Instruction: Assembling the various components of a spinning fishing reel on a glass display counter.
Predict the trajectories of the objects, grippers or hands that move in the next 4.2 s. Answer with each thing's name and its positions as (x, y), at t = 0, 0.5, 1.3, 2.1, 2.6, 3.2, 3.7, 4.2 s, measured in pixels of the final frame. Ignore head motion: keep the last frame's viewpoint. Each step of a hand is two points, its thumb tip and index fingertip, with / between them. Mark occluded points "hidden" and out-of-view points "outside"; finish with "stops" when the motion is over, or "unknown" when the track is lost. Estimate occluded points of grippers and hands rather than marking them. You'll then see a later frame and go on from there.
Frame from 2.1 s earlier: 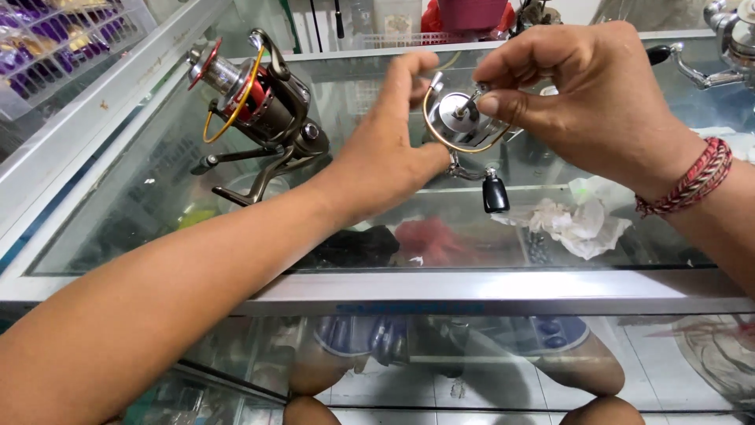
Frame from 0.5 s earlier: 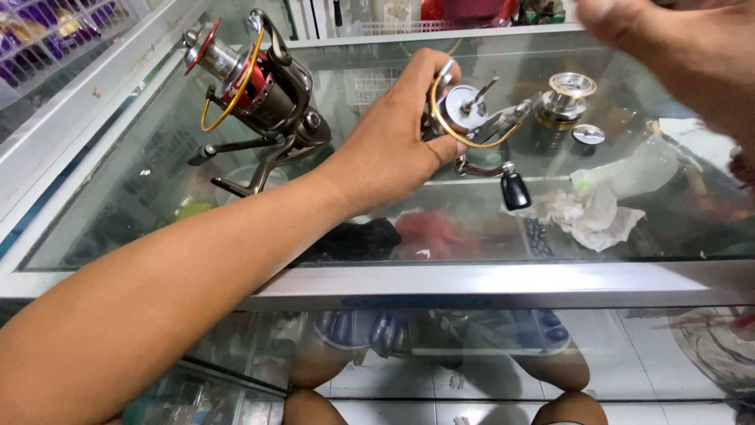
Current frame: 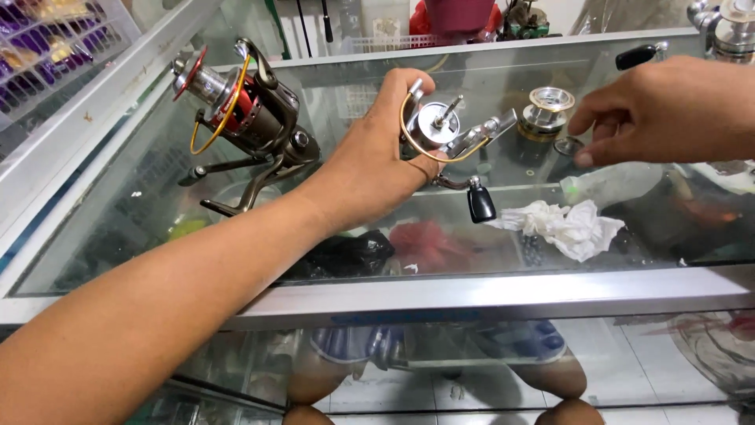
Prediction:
silver spinning reel with gold bail: (441, 130) (438, 127) (441, 125) (443, 132) (449, 139) (445, 133) (441, 138) (402, 88)
silver and gold spool: (546, 113) (546, 113) (549, 114) (516, 61) (496, 82) (467, 102) (557, 66) (530, 114)
left hand: (437, 161)/(434, 98) (435, 161)/(425, 69) (443, 162)/(425, 80) (465, 153)/(444, 120) (470, 160)/(443, 130) (461, 161)/(441, 122) (442, 164)/(434, 122) (420, 119)/(384, 72)
right hand: (582, 165)/(578, 134) (562, 88)/(570, 68) (534, 118)/(523, 80) (563, 6)/(557, 49) (550, 29)/(499, 42) (513, 79)/(479, 53) (537, 72)/(550, 53) (539, 119)/(542, 85)

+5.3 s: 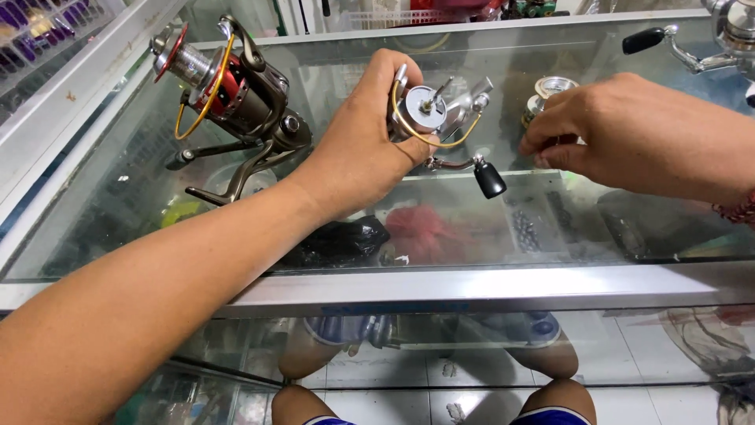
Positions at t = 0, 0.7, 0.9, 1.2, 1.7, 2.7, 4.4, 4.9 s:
silver spinning reel with gold bail: (427, 114) (436, 113) (441, 118) (450, 122) (456, 124) (453, 126) (464, 126) (456, 127)
silver and gold spool: (549, 97) (549, 97) (549, 97) (549, 97) hidden hidden (548, 34) (491, 99)
left hand: (428, 143)/(417, 93) (390, 111)/(425, 50) (420, 92)/(422, 57) (445, 118)/(454, 56) (464, 148)/(464, 60) (472, 155)/(466, 62) (458, 164)/(460, 56) (464, 162)/(460, 57)
right hand: (537, 159)/(534, 157) (549, 161)/(546, 168) (548, 116)/(546, 114) (506, 78)/(510, 68) (493, 89)/(491, 85) (484, 95)/(486, 93) (580, 44)/(564, 1) (487, 122)/(475, 57)

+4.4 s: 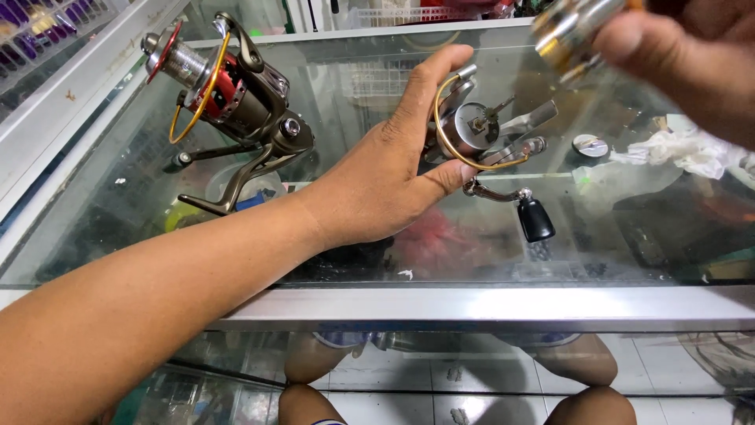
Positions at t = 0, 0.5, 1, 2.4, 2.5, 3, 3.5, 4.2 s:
silver spinning reel with gold bail: (475, 132) (467, 133) (466, 130) (468, 129) (467, 130) (465, 134) (468, 136) (459, 141)
silver and gold spool: (574, 32) (508, 107) (504, 110) (498, 109) (496, 110) (484, 117) (486, 121) (465, 137)
round silver drag knob: (590, 146) hidden hidden (520, 88) (517, 89) (507, 96) (507, 99) (496, 102)
left hand: (469, 173)/(474, 56) (475, 171)/(473, 57) (474, 170)/(475, 59) (467, 161)/(476, 59) (463, 162)/(475, 59) (470, 163)/(471, 60) (475, 168)/(470, 64) (464, 172)/(463, 71)
right hand: (608, 44)/outside (502, 129)/(490, 58) (519, 142)/(486, 63) (517, 115)/(525, 75) (515, 113)/(517, 72) (536, 112)/(518, 86) (530, 93)/(511, 86) (535, 84)/(505, 58)

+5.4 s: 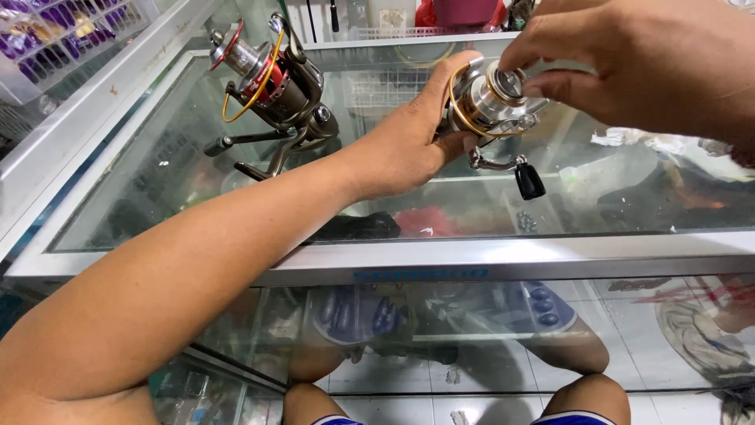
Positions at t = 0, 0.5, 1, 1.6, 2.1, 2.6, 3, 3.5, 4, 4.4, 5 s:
silver spinning reel with gold bail: (477, 116) (476, 113) (475, 115) (477, 114) (477, 123) (490, 122) (519, 119) stops
silver and gold spool: (493, 96) (492, 94) (493, 97) (490, 95) (487, 99) (492, 98) (518, 95) stops
round silver drag knob: (507, 81) (507, 82) (507, 85) (501, 81) (492, 89) (490, 85) (515, 79) stops
left hand: (479, 139)/(478, 52) (481, 139)/(479, 53) (483, 140)/(477, 57) (471, 140)/(471, 48) (433, 133)/(458, 38) (462, 104)/(452, 48) (462, 146)/(463, 96) (424, 123)/(448, 111) (440, 147)/(443, 137) (438, 148)/(427, 145) (444, 149)/(426, 139)
right hand: (526, 94)/(511, 72) (528, 88)/(504, 76) (541, 89)/(505, 71) (562, 120)/(513, 104) (546, 175)/(521, 164) (532, 197)/(516, 195) (568, 195)/(531, 156) (624, 161)/(598, 140) (548, 203)/(525, 170) (556, 193)/(530, 174) (556, 196)/(530, 171)

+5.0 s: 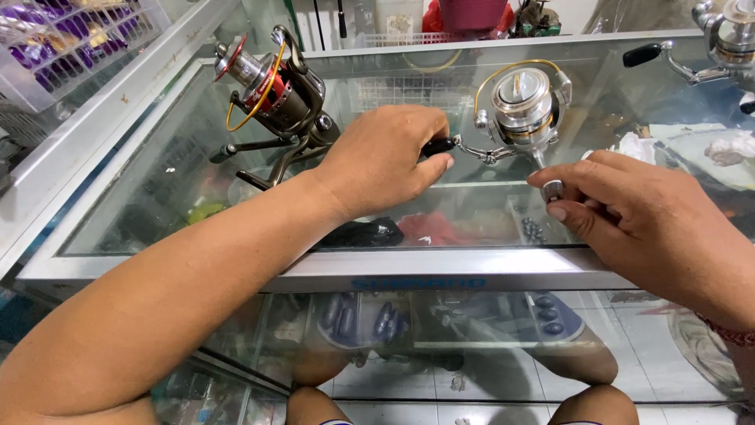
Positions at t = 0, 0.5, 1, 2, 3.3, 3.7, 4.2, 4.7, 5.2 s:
silver spinning reel with gold bail: (525, 128) (526, 127) (522, 126) (529, 129) (494, 138) (491, 133) (487, 123) stops
silver and gold spool: (523, 104) (523, 104) (520, 105) (528, 108) (486, 109) (483, 107) (477, 98) stops
round silver drag knob: (520, 89) (521, 89) (518, 90) (526, 93) (481, 95) (476, 93) (469, 85) stops
left hand: (447, 159)/(429, 149) (437, 121)/(449, 119) (437, 126)/(460, 114) (436, 143)/(458, 129) (513, 150)/(504, 61) (502, 150)/(506, 53) (502, 140)/(497, 40) (504, 135)/(495, 36) (505, 142)/(501, 33)
right hand: (561, 207)/(535, 182) (562, 212)/(538, 186) (561, 209)/(537, 183) (561, 217)/(541, 183) (519, 161)/(519, 153) (519, 171)/(526, 157) (527, 141)/(540, 142) (529, 143)/(519, 130) (536, 157)/(517, 153)

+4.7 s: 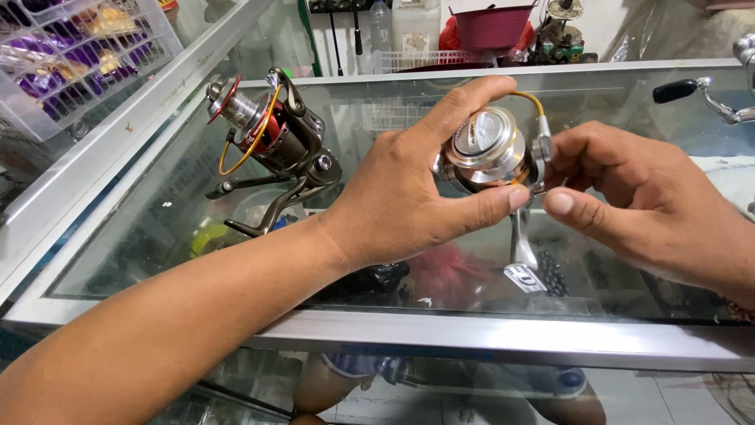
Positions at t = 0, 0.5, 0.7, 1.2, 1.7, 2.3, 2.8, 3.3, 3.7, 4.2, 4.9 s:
left hand: (519, 198)/(511, 86) (521, 207)/(518, 86) (516, 205)/(512, 91) (516, 216)/(516, 100) (514, 204)/(511, 86) stops
right hand: (549, 198)/(538, 179) (557, 215)/(535, 203) (546, 208)/(550, 217) (547, 207)/(532, 208) (546, 207)/(525, 191) (544, 211)/(543, 191) (551, 184)/(547, 194) (540, 208)/(548, 204) (544, 210)/(544, 187) (548, 193)/(547, 198) (543, 200)/(554, 206)

